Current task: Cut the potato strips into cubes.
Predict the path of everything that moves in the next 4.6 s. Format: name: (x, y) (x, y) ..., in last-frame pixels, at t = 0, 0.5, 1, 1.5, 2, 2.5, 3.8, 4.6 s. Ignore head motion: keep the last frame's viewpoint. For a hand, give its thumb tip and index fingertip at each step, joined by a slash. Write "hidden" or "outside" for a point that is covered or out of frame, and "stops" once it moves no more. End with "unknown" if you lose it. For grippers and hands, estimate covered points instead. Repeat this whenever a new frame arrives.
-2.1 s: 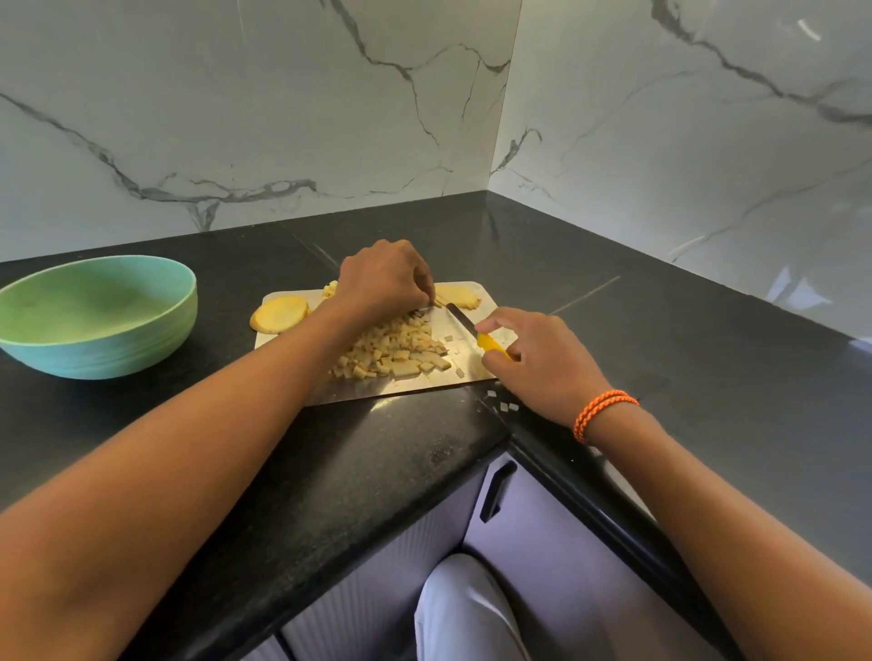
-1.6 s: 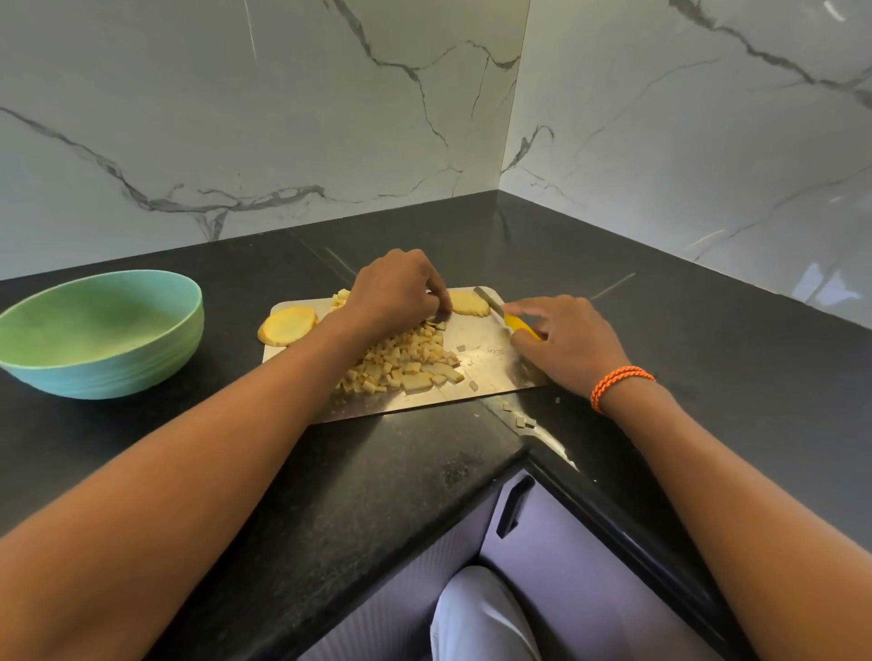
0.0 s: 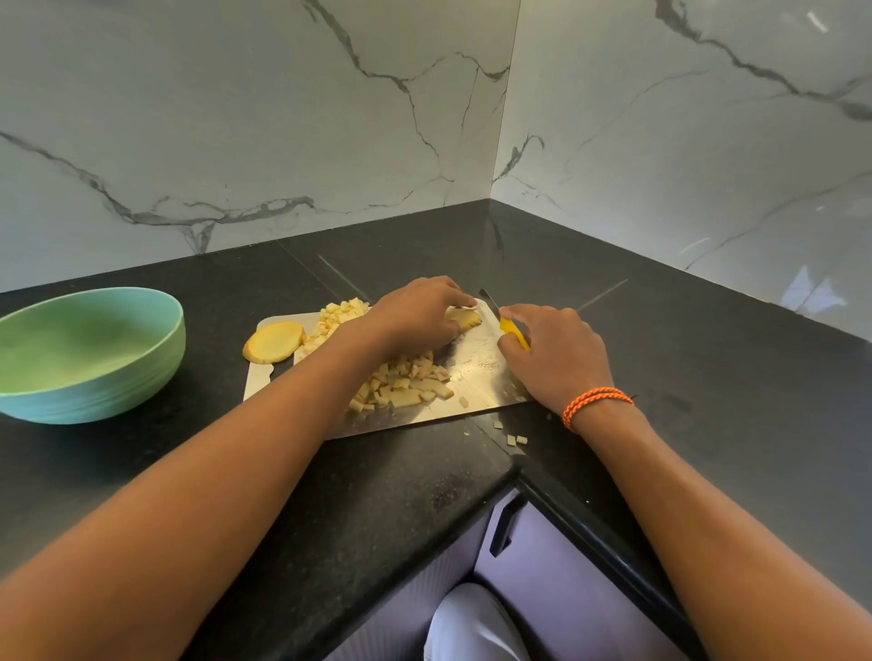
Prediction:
yellow-handled knife: (503, 320) (500, 326) (490, 331) (483, 330) (479, 323) (481, 339) (472, 344) (461, 326)
left hand: (460, 322)/(478, 297) (466, 313)/(463, 295) (432, 318)/(434, 309) (439, 314)/(436, 307) (463, 310)/(446, 295) (462, 312)/(437, 308) (453, 311)/(429, 316) (440, 309)/(432, 303)
right hand: (503, 322)/(502, 299) (502, 327)/(499, 303) (491, 334)/(489, 309) (484, 335)/(480, 307) (486, 328)/(479, 307) (483, 348)/(477, 319) (473, 352)/(467, 324) (464, 332)/(458, 305)

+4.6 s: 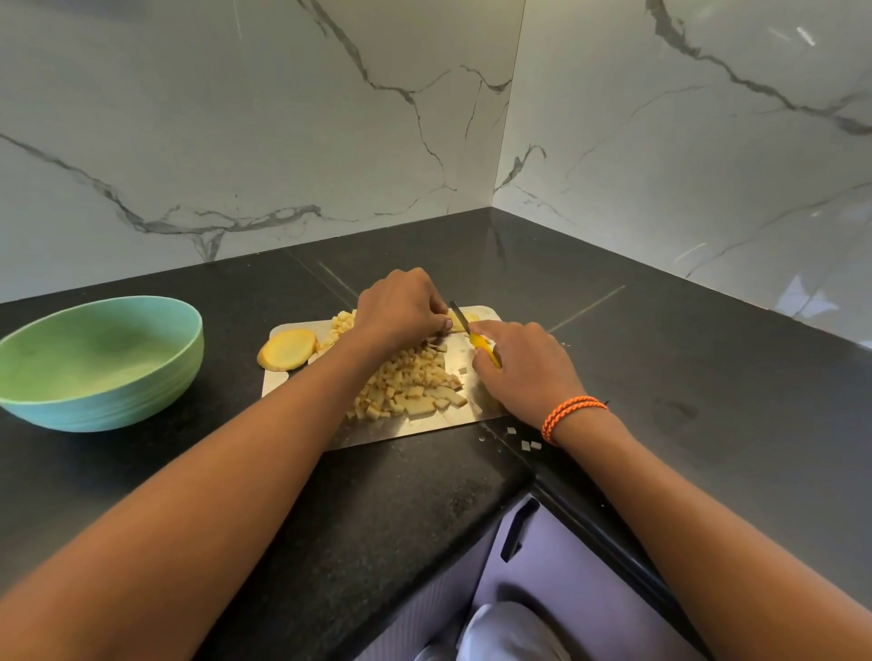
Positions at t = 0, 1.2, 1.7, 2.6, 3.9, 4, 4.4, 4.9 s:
yellow-handled knife: (473, 334) (469, 333) (466, 340) (461, 335) (507, 327) (500, 330) (473, 343) (464, 349)
left hand: (449, 317)/(442, 311) (441, 319)/(433, 312) (452, 317)/(433, 317) (431, 312)/(426, 312) (423, 294)/(433, 302) (425, 299)/(439, 298) (409, 300)/(440, 309) (388, 292)/(419, 312)
right hand: (476, 339)/(469, 313) (470, 341)/(465, 312) (462, 347)/(458, 323) (464, 342)/(459, 314) (515, 332)/(513, 324) (512, 336)/(507, 325) (492, 349)/(481, 334) (484, 355)/(471, 339)

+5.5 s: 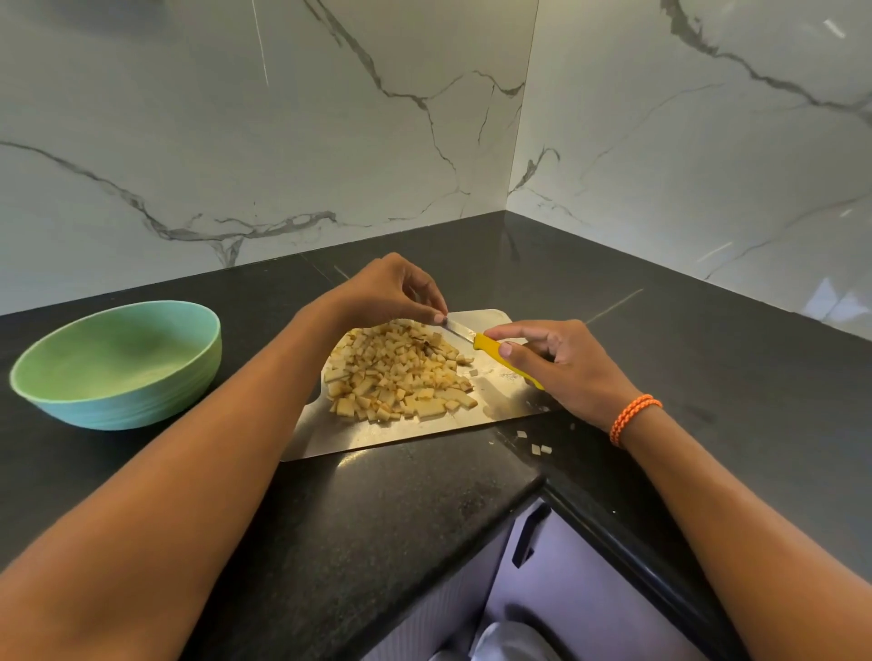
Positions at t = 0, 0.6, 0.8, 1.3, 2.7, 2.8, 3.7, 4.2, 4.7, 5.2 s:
yellow-handled knife: (478, 339) (484, 336) (483, 341) (486, 336) (502, 335) (511, 330) (516, 368) (496, 333) (489, 337) (517, 374)
stack of potato slices: (299, 350) (299, 350) (297, 354) (309, 317) (472, 329) stops
left hand: (444, 316)/(445, 315) (327, 322)/(331, 314) (308, 355)/(313, 333) (325, 310)/(337, 303) (475, 335)/(457, 315) (474, 335)/(456, 315) (471, 332)/(455, 312) (471, 336)/(450, 320) stops
right hand: (502, 343)/(488, 328) (502, 340)/(491, 325) (502, 344)/(491, 330) (508, 337)/(497, 322) (509, 347)/(503, 316) (514, 341)/(511, 311) (520, 381)/(511, 349) (497, 344)/(492, 314) (489, 342)/(486, 315) (516, 385)/(511, 355)

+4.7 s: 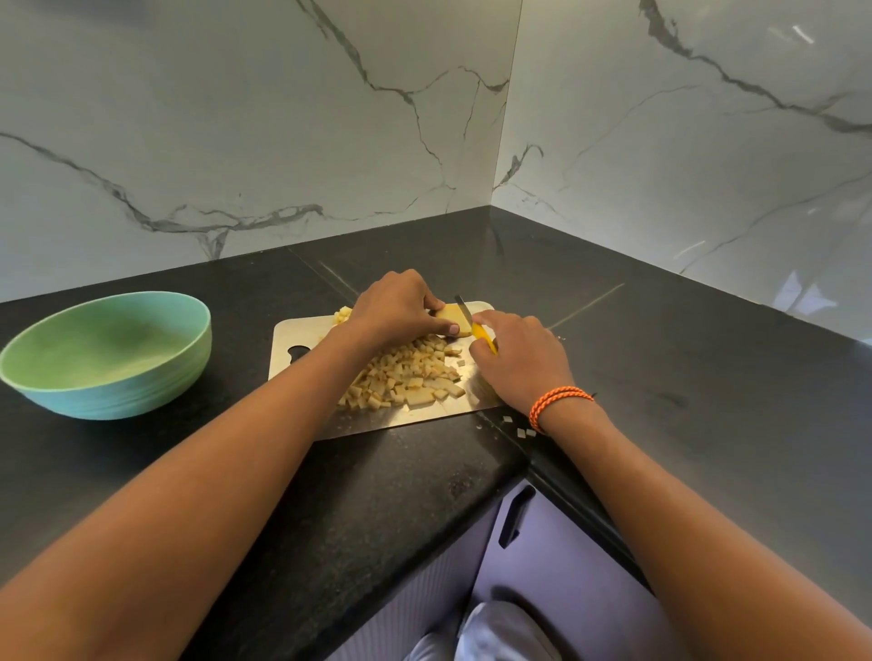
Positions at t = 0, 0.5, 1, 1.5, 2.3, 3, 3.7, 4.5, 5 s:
yellow-handled knife: (476, 327) (502, 362) (473, 324) (468, 328) (485, 330) (461, 326) (494, 354) (461, 328) (486, 360)
right hand: (475, 332)/(473, 306) (502, 373)/(497, 344) (472, 334)/(469, 310) (466, 334)/(466, 311) (485, 343)/(482, 316) (461, 330)/(461, 308) (493, 365)/(489, 338) (460, 334)/(460, 312) (482, 371)/(481, 343)

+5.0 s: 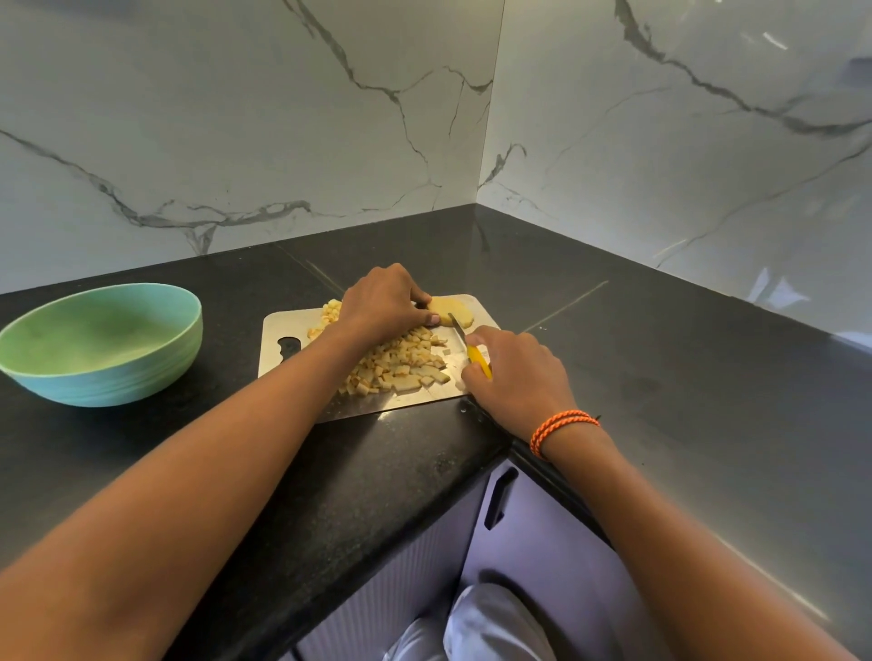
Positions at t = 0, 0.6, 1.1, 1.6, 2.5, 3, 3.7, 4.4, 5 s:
yellow-handled knife: (470, 348) (463, 321) (446, 315) (449, 320) (470, 334) (452, 315) (449, 325) (475, 340) (504, 303)
left hand: (439, 312)/(426, 295) (440, 302)/(428, 303) (441, 306)/(429, 300) (441, 305)/(429, 297) (435, 310)/(428, 298) (429, 305)/(424, 300) (433, 308)/(430, 305) (432, 312)/(429, 309) (435, 304)/(451, 291)
right hand: (466, 357)/(465, 331) (463, 332)/(461, 307) (447, 322)/(443, 298) (451, 328)/(446, 309) (468, 345)/(465, 324) (450, 325)/(448, 302) (447, 333)/(442, 313) (481, 354)/(474, 329) (504, 313)/(506, 293)

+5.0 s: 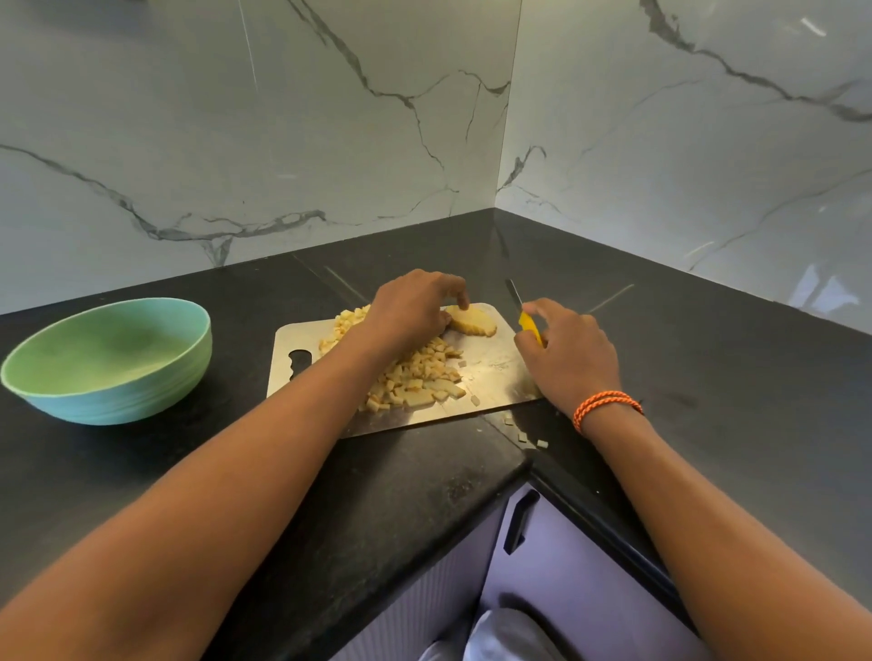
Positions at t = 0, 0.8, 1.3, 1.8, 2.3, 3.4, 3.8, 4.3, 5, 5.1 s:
yellow-handled knife: (523, 313) (507, 328) (505, 331) (492, 333) (492, 332) (491, 332) (488, 326) (487, 333) (499, 356) (504, 347)
left hand: (450, 314)/(467, 300) (475, 317)/(464, 298) (432, 318)/(433, 312) (441, 320)/(441, 314) (443, 323)/(437, 319) (463, 321)/(450, 299) (468, 319)/(450, 301) (465, 322)/(446, 309) stops
right hand: (523, 324)/(525, 302) (510, 330)/(509, 308) (506, 330)/(506, 313) (489, 334)/(492, 319) (492, 335)/(492, 324) (493, 333)/(490, 312) (492, 331)/(492, 313) (486, 340)/(487, 329) (502, 365)/(496, 341) (507, 352)/(502, 328)

